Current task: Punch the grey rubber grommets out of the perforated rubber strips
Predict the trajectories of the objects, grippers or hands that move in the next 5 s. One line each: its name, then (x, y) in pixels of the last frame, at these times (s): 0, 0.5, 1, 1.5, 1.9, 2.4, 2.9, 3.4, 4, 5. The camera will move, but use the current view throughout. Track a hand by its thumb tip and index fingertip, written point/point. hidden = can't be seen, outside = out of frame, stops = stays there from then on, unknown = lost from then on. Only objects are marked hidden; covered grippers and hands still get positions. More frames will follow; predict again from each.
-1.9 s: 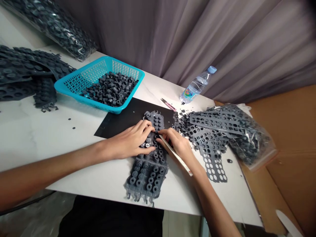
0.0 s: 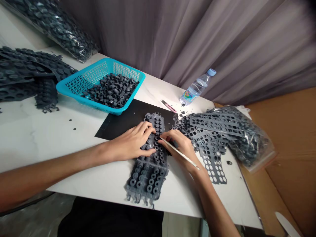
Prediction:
long thin pale hand tool: (180, 153) (178, 156) (179, 154) (178, 157) (178, 144) (188, 148) (181, 153) (181, 154) (181, 153) (180, 144)
left hand: (157, 150)/(156, 133) (157, 150)/(156, 133) (157, 150)/(156, 133) (157, 150)/(155, 133) (157, 150)/(156, 134) (154, 150)/(158, 131) (154, 153)/(160, 129) stops
right hand: (161, 142)/(161, 139) (160, 140)/(158, 134) (161, 141)/(162, 138) (160, 139)/(158, 134) (173, 128)/(173, 125) (173, 133)/(174, 127) (163, 141)/(164, 137) (162, 140)/(164, 137) (163, 139)/(164, 137) (175, 128)/(175, 124)

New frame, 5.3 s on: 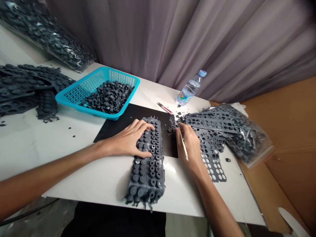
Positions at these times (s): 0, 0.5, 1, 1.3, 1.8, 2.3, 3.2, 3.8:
long thin pale hand tool: (183, 143) (175, 152) (174, 152) (172, 152) (166, 154) (176, 149) (173, 154) (185, 139)
right hand: (177, 129)/(178, 124) (158, 138)/(159, 137) (156, 141)/(158, 139) (155, 140)/(157, 136) (157, 134)/(158, 130) (160, 136)/(161, 133) (156, 138)/(154, 134) (178, 126)/(177, 125)

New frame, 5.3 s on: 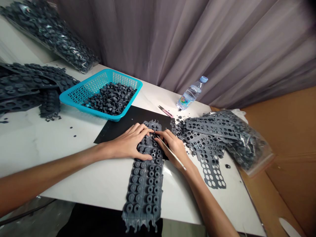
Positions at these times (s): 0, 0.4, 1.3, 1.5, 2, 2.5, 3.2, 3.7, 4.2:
long thin pale hand tool: (172, 153) (170, 148) (177, 154) (177, 154) (177, 156) (175, 158) (176, 161) (177, 161) (178, 160)
left hand: (152, 158)/(154, 134) (151, 159)/(154, 134) (151, 159)/(157, 139) stops
right hand: (157, 139)/(155, 134) (164, 131)/(164, 127) (161, 141)/(162, 140) (161, 142)/(161, 141) (160, 142)/(161, 140) (161, 141)/(159, 137) (160, 144)/(162, 142) stops

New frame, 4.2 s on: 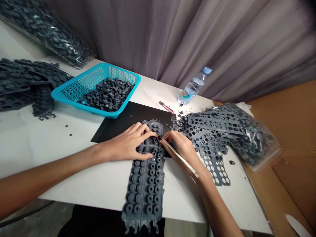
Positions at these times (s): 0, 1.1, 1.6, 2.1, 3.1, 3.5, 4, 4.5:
grey rubber grommet strip: (147, 169) (147, 169) (147, 170) (147, 170) (148, 170) (148, 170) (148, 169) (151, 164)
long thin pale hand tool: (180, 157) (176, 155) (176, 145) (188, 144) (182, 147) (179, 148) (186, 149) (177, 153)
left hand: (151, 156)/(157, 137) (151, 156)/(157, 137) (152, 156)/(158, 138) (152, 157)/(158, 140) (153, 156)/(158, 135) (153, 156)/(157, 135) (154, 156)/(158, 134) (157, 150)/(147, 122)
right hand: (162, 141)/(164, 140) (161, 137)/(160, 133) (170, 128)/(171, 124) (184, 128)/(184, 128) (175, 130)/(173, 130) (173, 131)/(173, 131) (175, 129)/(176, 130) (165, 133)/(165, 131)

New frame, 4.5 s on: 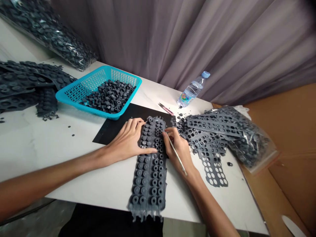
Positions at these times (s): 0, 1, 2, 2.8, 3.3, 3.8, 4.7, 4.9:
long thin pale hand tool: (177, 154) (183, 153) (189, 149) (186, 155) (184, 162) (185, 164) (180, 164) (178, 163)
left hand: (156, 151)/(148, 124) (147, 120)/(148, 119) (152, 121)/(156, 116) (157, 128)/(159, 124) (159, 129)/(156, 136) (158, 130)/(157, 136) (159, 131)/(158, 137) (160, 133)/(160, 136)
right hand: (164, 135)/(164, 133) (164, 135)/(163, 133) (166, 136)/(165, 138) (166, 138)/(168, 134) (168, 139)/(168, 136) (167, 141)/(166, 136) (166, 139)/(164, 127) (167, 137)/(166, 127)

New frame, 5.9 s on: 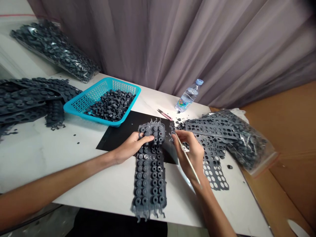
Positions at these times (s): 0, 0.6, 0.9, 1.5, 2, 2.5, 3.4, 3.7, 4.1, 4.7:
long thin pale hand tool: (188, 159) (177, 168) (174, 168) (190, 153) (178, 169) (174, 169) (189, 160) (178, 170) (176, 169) (172, 169)
right hand: (175, 137)/(176, 132) (160, 146)/(159, 141) (160, 144)/(159, 136) (181, 134)/(180, 129) (162, 147)/(160, 142) (162, 144)/(158, 135) (177, 137)/(178, 132) (163, 145)/(161, 140) (161, 144)/(160, 140) (161, 142)/(160, 133)

